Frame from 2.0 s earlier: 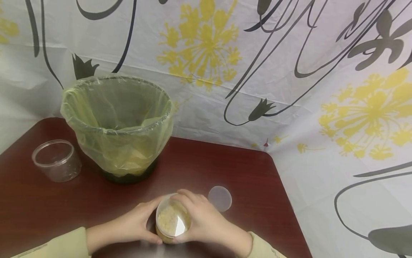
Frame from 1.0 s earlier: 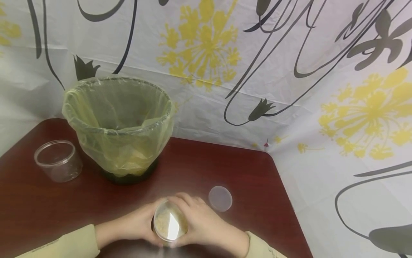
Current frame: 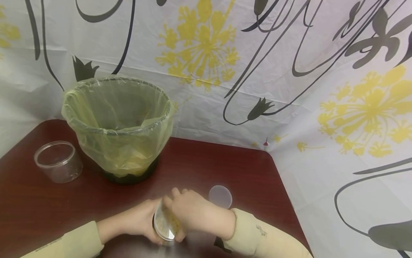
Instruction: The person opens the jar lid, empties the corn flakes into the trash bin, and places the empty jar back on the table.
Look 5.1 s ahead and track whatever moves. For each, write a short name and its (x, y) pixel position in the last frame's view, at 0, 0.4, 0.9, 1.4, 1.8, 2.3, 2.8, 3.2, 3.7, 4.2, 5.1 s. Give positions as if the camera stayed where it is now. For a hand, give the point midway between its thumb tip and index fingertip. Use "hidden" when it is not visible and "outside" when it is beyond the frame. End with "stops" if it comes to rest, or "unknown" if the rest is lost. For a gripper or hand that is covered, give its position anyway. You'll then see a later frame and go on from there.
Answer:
right hand: (178, 222) (177, 222) (173, 223) (172, 218) (174, 218) (171, 217) (169, 216) (173, 222) (171, 224) (168, 226) (170, 223)

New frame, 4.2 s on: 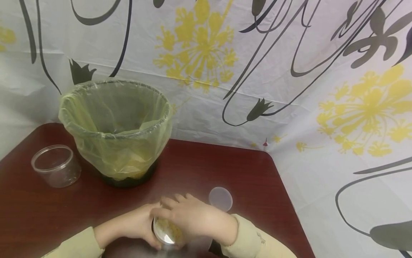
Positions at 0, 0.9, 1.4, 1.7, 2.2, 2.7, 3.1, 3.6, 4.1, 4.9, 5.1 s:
clear round jar lid: (171, 224) (171, 224) (170, 224) (171, 225) (171, 224) (171, 224) (171, 224) (171, 224) (170, 224) (180, 206) (185, 193)
right hand: (168, 230) (170, 226) (168, 230) (165, 232) (165, 221) (168, 222) (170, 226) (170, 230) (172, 232) (177, 203) (180, 191)

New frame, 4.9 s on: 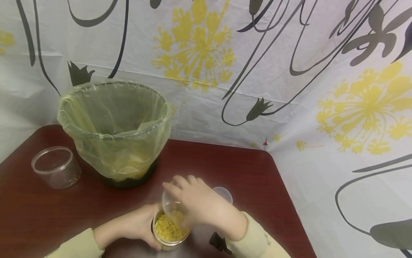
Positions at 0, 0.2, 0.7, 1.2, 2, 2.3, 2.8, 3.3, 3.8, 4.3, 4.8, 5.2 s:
clear round jar lid: (179, 206) (184, 193) (193, 179) (197, 177) (197, 182) stops
right hand: (176, 203) (180, 191) (191, 177) (196, 174) (195, 179) (195, 179) (194, 180) (194, 181) (194, 180) (192, 163) (189, 146) (181, 132)

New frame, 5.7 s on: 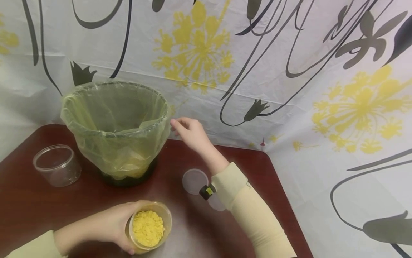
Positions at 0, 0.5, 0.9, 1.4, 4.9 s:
clear plastic jar: (150, 226) (133, 212) (118, 202) (91, 196) hidden
left hand: (151, 228) (134, 214) (121, 203) (93, 199) unknown
right hand: (175, 123) (167, 118) (165, 120) (163, 121) (161, 120)

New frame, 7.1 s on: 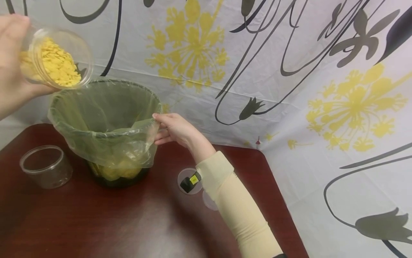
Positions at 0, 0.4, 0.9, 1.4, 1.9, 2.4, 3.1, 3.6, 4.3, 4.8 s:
clear plastic jar: (53, 58) (56, 59) (59, 60) (55, 57) (57, 57) (59, 56) (61, 52) (64, 52) (66, 53) (72, 55)
left hand: (51, 55) (51, 52) (61, 54) (54, 55) (56, 55) (59, 52) (63, 54) (66, 54) (72, 55) (74, 60)

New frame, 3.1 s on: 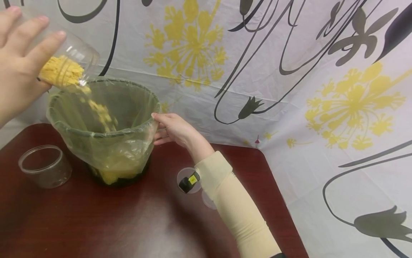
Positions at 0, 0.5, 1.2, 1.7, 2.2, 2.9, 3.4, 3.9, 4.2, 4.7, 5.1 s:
clear plastic jar: (59, 52) (62, 52) (64, 53) (69, 55) (70, 57) (72, 58) (73, 60) (78, 64) (79, 66) stops
left hand: (61, 54) (64, 53) (69, 55) (72, 59) (76, 61) (81, 57) (81, 59) (78, 63) (78, 68) (81, 72) (83, 73)

